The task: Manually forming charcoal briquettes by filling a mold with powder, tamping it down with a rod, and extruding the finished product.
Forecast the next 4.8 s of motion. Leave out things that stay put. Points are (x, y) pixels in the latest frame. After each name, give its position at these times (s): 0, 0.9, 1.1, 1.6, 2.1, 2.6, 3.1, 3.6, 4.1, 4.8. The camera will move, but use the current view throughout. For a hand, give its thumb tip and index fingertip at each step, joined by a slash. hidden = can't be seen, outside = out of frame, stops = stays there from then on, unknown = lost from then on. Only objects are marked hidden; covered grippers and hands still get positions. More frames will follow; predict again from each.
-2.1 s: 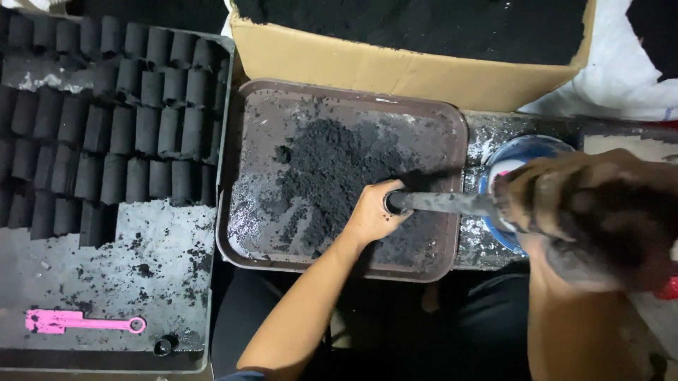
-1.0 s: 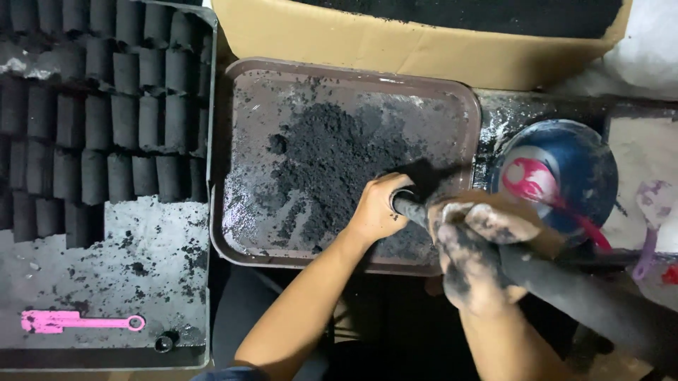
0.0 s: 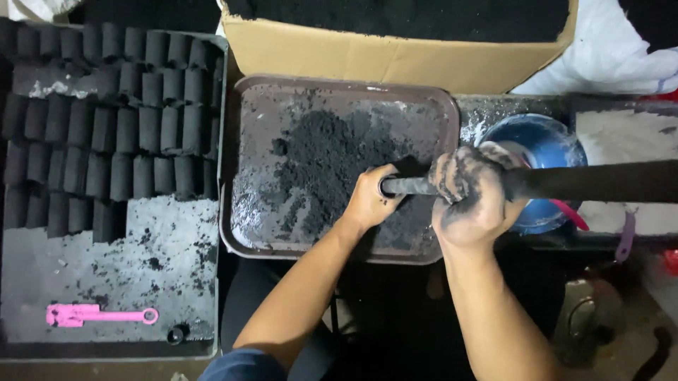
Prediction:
long dark tamping rod: (498, 185) (433, 156) (407, 184) (500, 241) (480, 238) (479, 119) (484, 200) (496, 169) (454, 120) (478, 193)
right hand: (461, 166)/(473, 160) (390, 175)/(382, 149) (368, 185)/(372, 160) (461, 207)/(479, 201) (443, 207)/(463, 206) (453, 127)/(446, 111) (475, 186)/(489, 183) (464, 165)/(464, 150) (410, 138)/(409, 141) (459, 171)/(472, 181)

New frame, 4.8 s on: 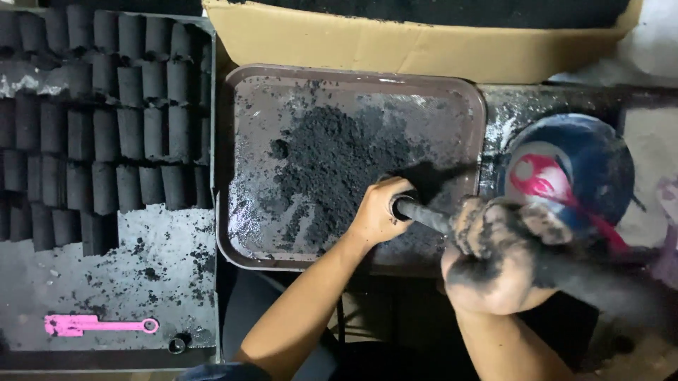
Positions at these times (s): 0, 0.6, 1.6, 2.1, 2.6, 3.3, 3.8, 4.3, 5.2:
long dark tamping rod: (519, 257) (622, 337) (537, 264) (537, 217) (479, 357) (524, 243) (513, 204) (411, 287) (585, 341)
shiny metal tube mold: (399, 207) (402, 213) (401, 211) (399, 211) (402, 209) (400, 211) (401, 212) (397, 205) (352, 207)
left hand: (412, 210)/(412, 204) (419, 214)/(412, 207) (408, 208)/(411, 204) (419, 200)/(408, 203) (416, 211)/(411, 203) (417, 209)/(411, 205) (420, 201)/(409, 207) (408, 202)/(408, 202) (354, 175)/(353, 187)
right hand: (495, 223)/(513, 242) (611, 348)/(589, 346) (530, 256)/(544, 244) (500, 211)/(525, 201) (434, 288)/(453, 304) (487, 214)/(509, 206) (444, 210)/(474, 168) (413, 267)/(390, 245) (552, 303)/(546, 319)

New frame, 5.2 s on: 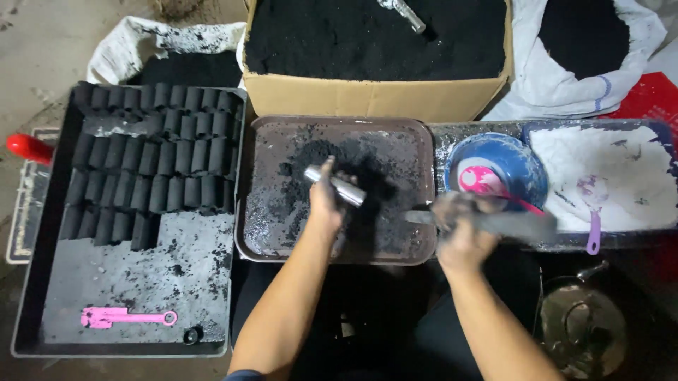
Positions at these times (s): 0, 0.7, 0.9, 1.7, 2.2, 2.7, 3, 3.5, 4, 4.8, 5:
long dark tamping rod: (477, 222) (408, 255) (420, 279) (430, 333) (425, 293) (323, 290) (281, 296) (272, 291) (270, 294) (268, 298) (266, 297)
shiny metal tube mold: (336, 185) (294, 202) (294, 205) (288, 227) (238, 245) (190, 260) (186, 262) (184, 261) (181, 263) (181, 268) (179, 269)
left hand: (336, 160)/(336, 172) (264, 178)/(287, 186) (284, 186)/(284, 179) (280, 198)/(288, 205) (220, 217)/(233, 234) (174, 239)/(183, 252) (176, 240)/(177, 252) (175, 243)/(177, 251) (172, 244)/(175, 254) (174, 249)/(177, 259) (171, 252)/(181, 253)
right hand: (454, 203)/(452, 213) (392, 252)/(405, 231) (403, 284)/(412, 262) (453, 349)/(413, 301) (423, 300)/(421, 316) (352, 317)/(359, 298) (328, 323)/(327, 300) (313, 316)/(318, 304) (318, 320)/(315, 301) (306, 325)/(312, 307) (309, 327)/(310, 309)

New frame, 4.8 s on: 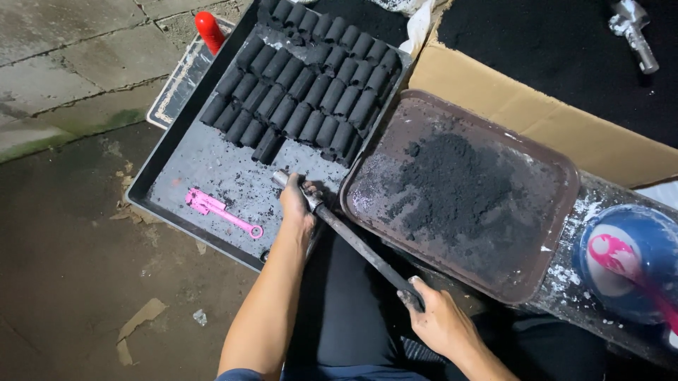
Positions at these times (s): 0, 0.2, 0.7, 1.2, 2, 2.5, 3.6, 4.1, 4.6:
long dark tamping rod: (371, 257) (369, 255) (364, 247) (359, 231) (389, 231) (491, 266) (548, 243) (542, 243) (537, 248)
shiny metal tube mold: (298, 192) (295, 191) (320, 200) (328, 198) (372, 214) (470, 211) (524, 244) (520, 252) (522, 252)
left hand: (299, 171)/(300, 182) (295, 173)/(303, 178) (322, 184)/(320, 191) (329, 184)/(333, 191) (381, 196)/(376, 205) (497, 198)/(494, 206) (537, 262)/(527, 243) (527, 255)/(522, 246) (416, 231)/(416, 215)
right hand: (403, 300)/(408, 287) (404, 304)/(405, 288) (393, 287)/(395, 282) (384, 264)/(392, 250) (425, 273)/(428, 258) (523, 319)/(530, 309) (551, 298)/(574, 293) (537, 298)/(560, 286) (462, 260)/(482, 243)

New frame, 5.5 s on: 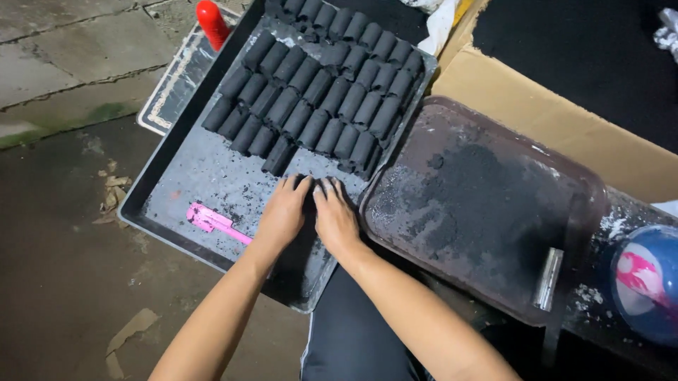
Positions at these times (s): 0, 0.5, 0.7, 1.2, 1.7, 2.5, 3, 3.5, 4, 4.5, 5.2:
crumbly charcoal briquette: (313, 196) (309, 196) (325, 195) (499, 203) (514, 203) (500, 202) (498, 203) hidden hidden hidden hidden
heap of damp charcoal mixture: (477, 199) (477, 199) (477, 199) (477, 199) (477, 199) (477, 199) (477, 199) (488, 201) (491, 200) (490, 197) (476, 201)
left hand: (296, 211)/(309, 179) (304, 205)/(300, 182) (324, 203)/(313, 179) (490, 208)/(490, 183) (510, 206)/(510, 186) (511, 205)/(504, 205) (476, 204)/(482, 203) (488, 211)/(500, 200) (488, 216)/(461, 182) (505, 204)/(480, 172) (468, 203)/(492, 181)
right hand: (321, 214)/(318, 189) (315, 198)/(322, 185) (335, 193)/(349, 184) (506, 208)/(514, 198) (520, 216)/(529, 193) (505, 217)/(508, 199) (511, 218)/(510, 203) (523, 223)/(521, 212) (537, 217)/(541, 218) (516, 203)/(526, 196) (495, 212)/(494, 193)

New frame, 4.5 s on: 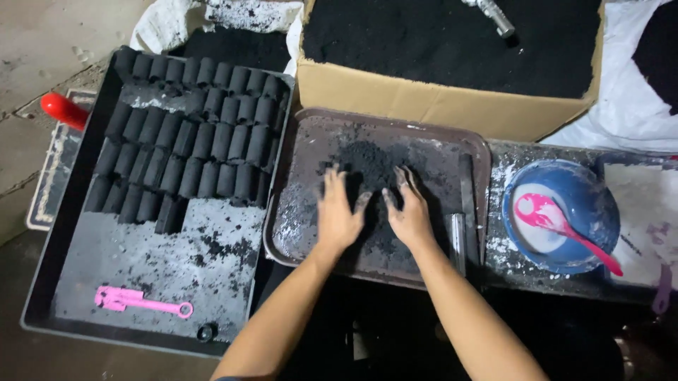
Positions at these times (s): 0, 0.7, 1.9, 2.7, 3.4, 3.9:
pink plastic spatula: (141, 303) (141, 303) (141, 303) (141, 303) (144, 303) (175, 291)
left hand: (369, 191)/(343, 168) (354, 197)/(367, 170) (380, 198)/(374, 164) (325, 226)/(320, 201) (152, 305)/(134, 316) (170, 302)/(171, 303)
right hand: (382, 186)/(391, 177) (383, 197)/(374, 180) (380, 196)/(390, 170) (396, 204)/(394, 182) (419, 240)/(417, 224) (419, 242)/(420, 231)

